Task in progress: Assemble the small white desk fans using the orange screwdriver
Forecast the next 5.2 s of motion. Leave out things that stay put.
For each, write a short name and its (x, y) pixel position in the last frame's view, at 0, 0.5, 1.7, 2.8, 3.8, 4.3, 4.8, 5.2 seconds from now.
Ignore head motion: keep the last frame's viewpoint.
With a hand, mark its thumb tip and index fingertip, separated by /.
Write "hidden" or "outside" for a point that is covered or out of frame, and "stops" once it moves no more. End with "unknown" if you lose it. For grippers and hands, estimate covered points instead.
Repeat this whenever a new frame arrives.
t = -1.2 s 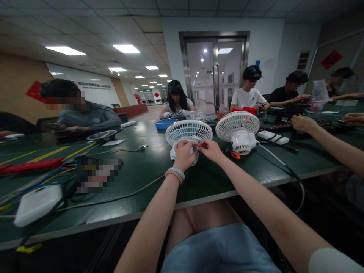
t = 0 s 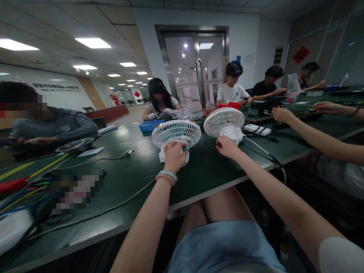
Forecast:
orange and black screwdriver: (220, 151) (219, 152) (223, 129) (215, 138) stops
right hand: (218, 147)/(217, 146) (220, 155)/(217, 154) (225, 126)/(226, 127) (217, 133)/(219, 135) stops

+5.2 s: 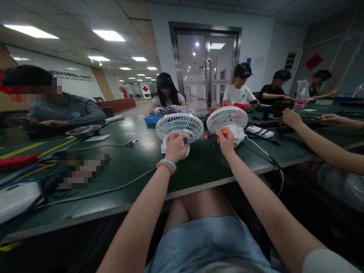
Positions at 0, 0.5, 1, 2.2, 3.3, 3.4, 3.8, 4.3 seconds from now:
right hand: (217, 131)/(220, 133) (216, 131)/(218, 134) (217, 131)/(219, 134) (222, 131)/(219, 131) (224, 130)/(219, 129) (225, 131)/(219, 129) (224, 129)/(218, 127) (221, 129)/(218, 124)

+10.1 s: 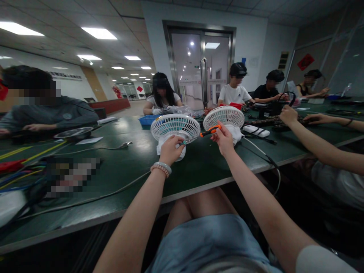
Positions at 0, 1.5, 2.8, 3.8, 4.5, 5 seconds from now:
right hand: (217, 130)/(218, 120) (219, 129)/(218, 121) (218, 128)/(217, 123) (221, 129)/(220, 127) (220, 128)/(220, 124) (219, 128)/(219, 123)

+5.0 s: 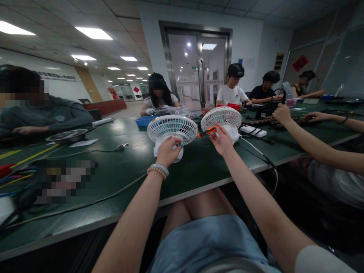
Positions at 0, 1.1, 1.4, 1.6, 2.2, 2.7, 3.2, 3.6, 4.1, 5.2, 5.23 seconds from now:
orange and black screwdriver: (207, 133) (207, 133) (207, 133) (207, 134) (206, 135) (204, 138) (197, 156) (191, 175) (203, 156) stops
right hand: (216, 129)/(216, 124) (216, 130)/(216, 124) (216, 130)/(216, 124) (215, 130)/(217, 124) (216, 129)/(216, 125) (209, 133)/(208, 133) (195, 155)/(192, 152) (187, 169)/(188, 166) (205, 152)/(198, 153) (199, 146)/(203, 150) (199, 145)/(203, 150)

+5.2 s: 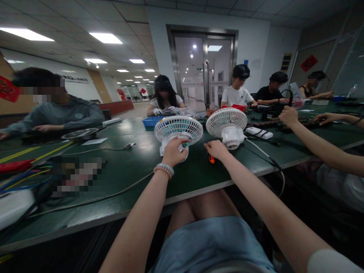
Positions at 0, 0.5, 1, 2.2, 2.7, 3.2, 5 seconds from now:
left hand: (186, 149)/(189, 141) (161, 143)/(158, 143) unknown
right hand: (205, 144)/(208, 149) (182, 134)/(190, 141) (181, 145)/(187, 149) (185, 158)/(184, 148) (185, 158)/(183, 147) (184, 158)/(182, 147) (188, 155)/(187, 150)

